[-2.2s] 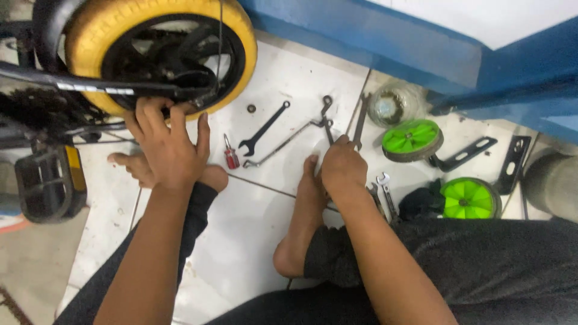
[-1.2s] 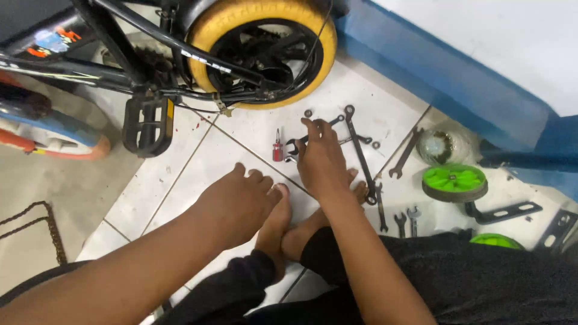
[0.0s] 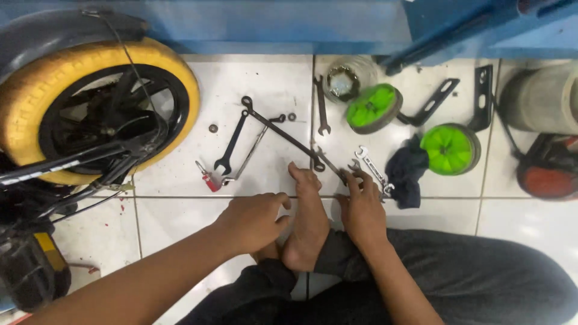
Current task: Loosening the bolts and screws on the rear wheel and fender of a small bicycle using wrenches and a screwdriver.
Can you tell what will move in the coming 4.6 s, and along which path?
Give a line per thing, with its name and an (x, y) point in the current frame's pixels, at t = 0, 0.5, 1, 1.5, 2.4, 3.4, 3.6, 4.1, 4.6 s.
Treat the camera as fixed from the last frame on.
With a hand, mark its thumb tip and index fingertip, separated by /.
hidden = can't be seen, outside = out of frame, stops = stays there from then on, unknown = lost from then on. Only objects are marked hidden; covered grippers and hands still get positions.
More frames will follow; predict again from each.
dull grey open-end wrench: (359, 171) (359, 171) (359, 171) (377, 170) (359, 159) (271, 140) (267, 143) (257, 156) (242, 167)
shiny silver open-end wrench: (374, 170) (374, 170) (399, 169) (380, 171) hidden (276, 138) (280, 138) (278, 141) (283, 145)
small thin open-end wrench: (330, 164) (338, 168) (351, 163) stops
left hand: (282, 219)/(284, 206) (304, 219)/(303, 204) (300, 211)/(296, 197) (294, 209)/(293, 199) (298, 200)/(295, 192) (266, 167)/(264, 144) (262, 152)/(263, 143) (253, 158)/(257, 157) (234, 163)/(242, 164)
right hand: (342, 195)/(347, 173) (349, 182)/(351, 168) (380, 177)/(400, 162) (370, 179)/(386, 169) (357, 165)/(365, 158) (285, 147)/(284, 136) (282, 153)/(280, 139) (275, 159)/(270, 148) (271, 167)/(278, 160)

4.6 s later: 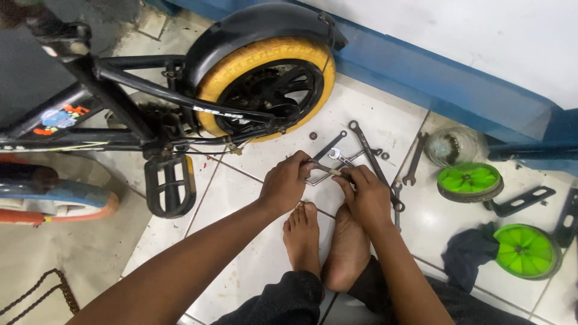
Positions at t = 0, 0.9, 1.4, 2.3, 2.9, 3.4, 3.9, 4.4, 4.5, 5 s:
dull grey open-end wrench: (326, 169) (310, 168) (310, 158) (302, 118) (351, 149) (327, 135) (317, 112) (349, 156) (350, 158) (343, 158)
left hand: (308, 163)/(310, 167) (292, 166)/(292, 164) (292, 153)/(300, 154) (277, 130)/(250, 116) (274, 134)/(255, 106) (286, 135)/(254, 108) (283, 129)/(253, 113) stops
right hand: (334, 179)/(343, 175) (318, 174)/(325, 168) (307, 166)/(313, 158) (295, 120)/(299, 117) (352, 153)/(349, 147) (335, 134)/(335, 133) (325, 109)/(326, 110) (345, 155)/(348, 151) (342, 154)/(347, 155) (342, 161)/(356, 161)

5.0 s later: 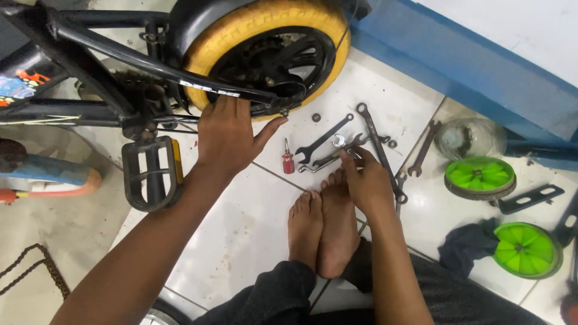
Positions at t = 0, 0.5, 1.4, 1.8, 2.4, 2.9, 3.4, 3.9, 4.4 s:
dull grey open-end wrench: (345, 150) (331, 157) (331, 153) (331, 153) hidden hidden hidden hidden hidden
shiny silver open-end wrench: (350, 149) (350, 149) (358, 165) (373, 162) (356, 153) stops
left hand: (283, 117)/(248, 96) (283, 119)/(250, 93) (273, 115)/(242, 97) (270, 114)/(242, 93) (245, 156)/(241, 112) (254, 146)/(241, 116) (256, 151)/(242, 110) (260, 161)/(244, 114) (261, 138)/(243, 110)
right hand: (344, 154)/(358, 152) (337, 159)/(355, 158) (368, 167)/(356, 151) (386, 160)/(379, 152) (286, 148)/(285, 124) (294, 146)/(292, 125) (287, 142)/(288, 123) (259, 133)/(255, 114) (305, 140)/(304, 121)

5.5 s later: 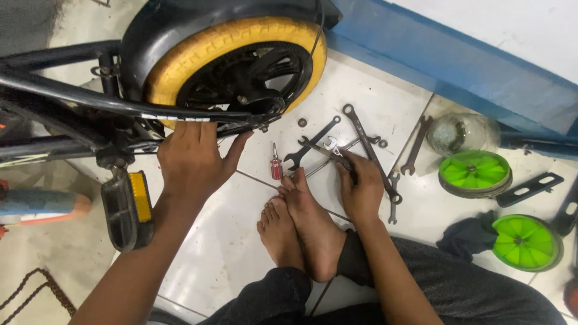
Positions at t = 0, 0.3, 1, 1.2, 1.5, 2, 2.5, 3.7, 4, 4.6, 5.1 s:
dull grey open-end wrench: (325, 152) (322, 151) (314, 147) (314, 144) (313, 145) (301, 141) stops
shiny silver open-end wrench: (338, 152) (338, 152) (338, 152) (338, 152) (338, 152) (365, 165) (401, 175) (289, 141) (298, 140) (310, 120) (349, 183)
left hand: (248, 128)/(214, 116) (250, 127)/(214, 112) (250, 127)/(215, 112) (249, 128)/(215, 114) (250, 126)/(216, 115) (246, 125)/(210, 108) (253, 130)/(212, 119) (252, 138)/(211, 129) (252, 137)/(210, 130) (254, 140)/(208, 131) (242, 126)/(202, 97)
right hand: (338, 163)/(342, 151) (333, 163)/(342, 150) (323, 153)/(329, 152) (323, 150)/(330, 145) (322, 160)/(329, 150) (357, 173)/(361, 163) (397, 179)/(381, 165) (299, 143)/(299, 139) (306, 137)/(294, 133) (304, 121)/(299, 115) (353, 184)/(353, 187)

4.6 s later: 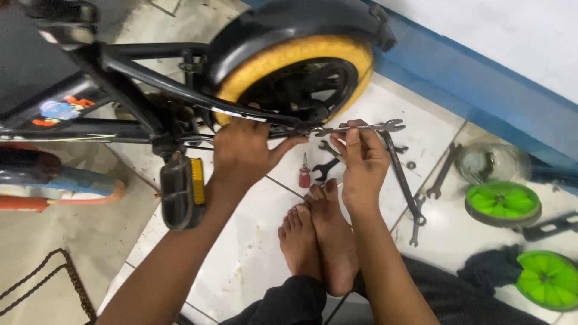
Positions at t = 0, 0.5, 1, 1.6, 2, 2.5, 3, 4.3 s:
long dark ring wrench: (400, 173) (400, 173) (417, 174) (402, 164) (393, 160) stops
shiny silver open-end wrench: (358, 129) (381, 195) stops
small thin open-end wrench: (417, 221) (417, 221) (417, 221) (417, 221) (434, 213) (434, 210) (420, 220) (420, 220)
rusty brown open-end wrench: (444, 171) (444, 171) (444, 171) (444, 171) (444, 171) (442, 176) (433, 184) (422, 184)
left hand: (306, 142)/(265, 130) (295, 129)/(266, 99) (292, 129)/(259, 106) (285, 128)/(252, 111) (296, 132)/(261, 104) (297, 131)/(259, 109) (298, 131)/(260, 111) (305, 123)/(266, 98)
right hand: (354, 129)/(349, 124) (388, 195)/(387, 199) (429, 225)/(435, 212) (412, 212)/(427, 203) (414, 207)/(424, 194) (415, 204)/(431, 194) (420, 205)/(438, 193) (414, 195)/(427, 183)

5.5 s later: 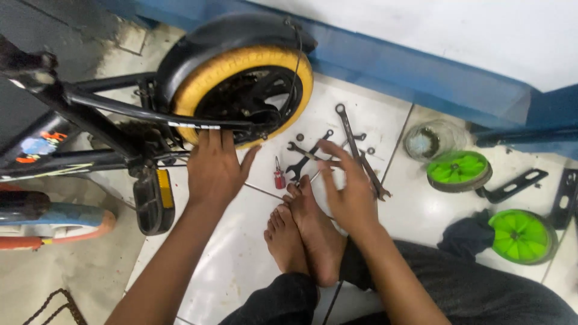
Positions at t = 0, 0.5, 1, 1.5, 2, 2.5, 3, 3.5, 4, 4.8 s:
left hand: (260, 148)/(227, 128) (295, 218)/(284, 205) (291, 214)/(280, 205) (284, 229)/(279, 207) (286, 229)/(279, 206) (294, 222)/(282, 209) (292, 217)/(280, 207) (286, 219)/(281, 201) stops
right hand: (322, 165)/(322, 143) (275, 152)/(269, 124) (275, 165)/(270, 137) (282, 168)/(275, 141) (287, 166)/(278, 141) (279, 177)/(277, 137) (275, 166)/(272, 131) (271, 166)/(266, 138) (271, 166)/(265, 137) (268, 159)/(263, 129)

